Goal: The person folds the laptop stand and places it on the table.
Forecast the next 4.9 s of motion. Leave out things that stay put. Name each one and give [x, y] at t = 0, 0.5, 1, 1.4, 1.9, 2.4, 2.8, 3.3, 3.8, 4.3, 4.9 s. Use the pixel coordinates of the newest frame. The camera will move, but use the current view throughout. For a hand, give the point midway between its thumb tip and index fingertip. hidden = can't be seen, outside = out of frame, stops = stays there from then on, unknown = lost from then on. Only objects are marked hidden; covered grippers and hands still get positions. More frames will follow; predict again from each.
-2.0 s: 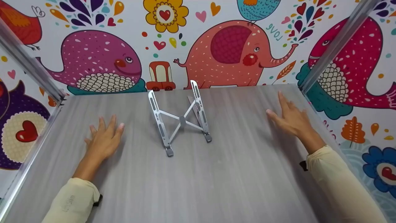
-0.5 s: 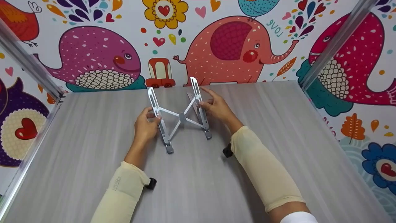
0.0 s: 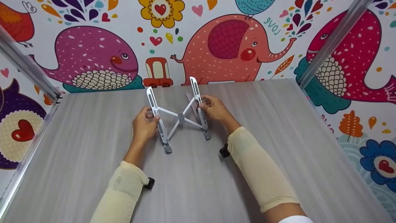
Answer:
silver folding laptop stand: [181, 117] [184, 119] [200, 123] [210, 126] [210, 126] [210, 126] [210, 126] [210, 125] [209, 123] [207, 120] [207, 118]
left hand: [157, 115] [160, 115] [177, 117] [187, 119] [188, 121] [188, 122] [188, 122] [189, 122] [191, 121] [194, 120] [199, 119]
right hand: [198, 106] [204, 109] [221, 115] [231, 118] [230, 118] [229, 118] [229, 119] [228, 119] [224, 120] [218, 120] [214, 120]

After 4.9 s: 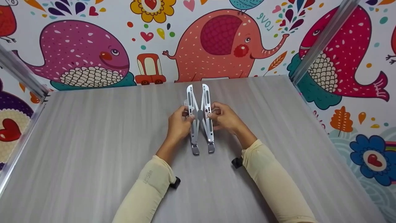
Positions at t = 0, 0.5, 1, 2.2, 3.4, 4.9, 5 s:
left hand: [192, 116] [194, 116] [197, 115] [199, 137] [194, 139] [177, 144] [178, 143]
right hand: [208, 117] [203, 117] [201, 117] [199, 89] [210, 93] [219, 102] [217, 108]

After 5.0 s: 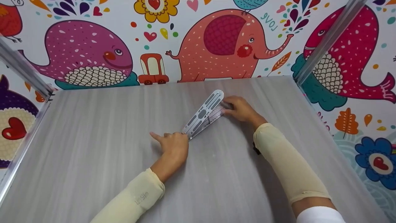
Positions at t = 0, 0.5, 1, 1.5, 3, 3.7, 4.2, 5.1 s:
silver folding laptop stand: [202, 115] [202, 115] [202, 116] [202, 117] [203, 119] [201, 118] [202, 119] [207, 127]
left hand: [180, 144] [181, 143] [177, 140] [174, 133] [182, 122] [195, 119] [196, 119] [201, 120]
right hand: [220, 108] [217, 113] [219, 115] [225, 122] [226, 132] [222, 134] [222, 135] [216, 158]

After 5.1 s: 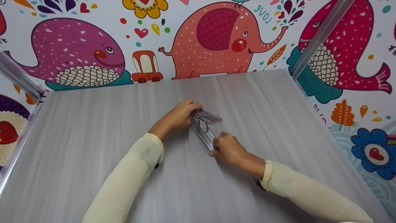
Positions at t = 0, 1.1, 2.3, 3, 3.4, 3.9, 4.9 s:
left hand: [196, 117] [200, 116] [199, 116] [199, 118] [193, 116] [184, 124] [188, 114]

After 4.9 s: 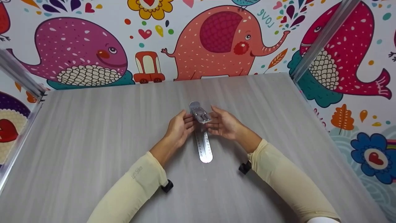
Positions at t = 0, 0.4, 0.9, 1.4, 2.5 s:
silver folding laptop stand: [201, 124] [200, 124] [201, 129] stops
left hand: [190, 115] [195, 120] [196, 125] [200, 134] [204, 154]
right hand: [207, 114] [203, 122] [203, 128] [203, 136] [208, 157]

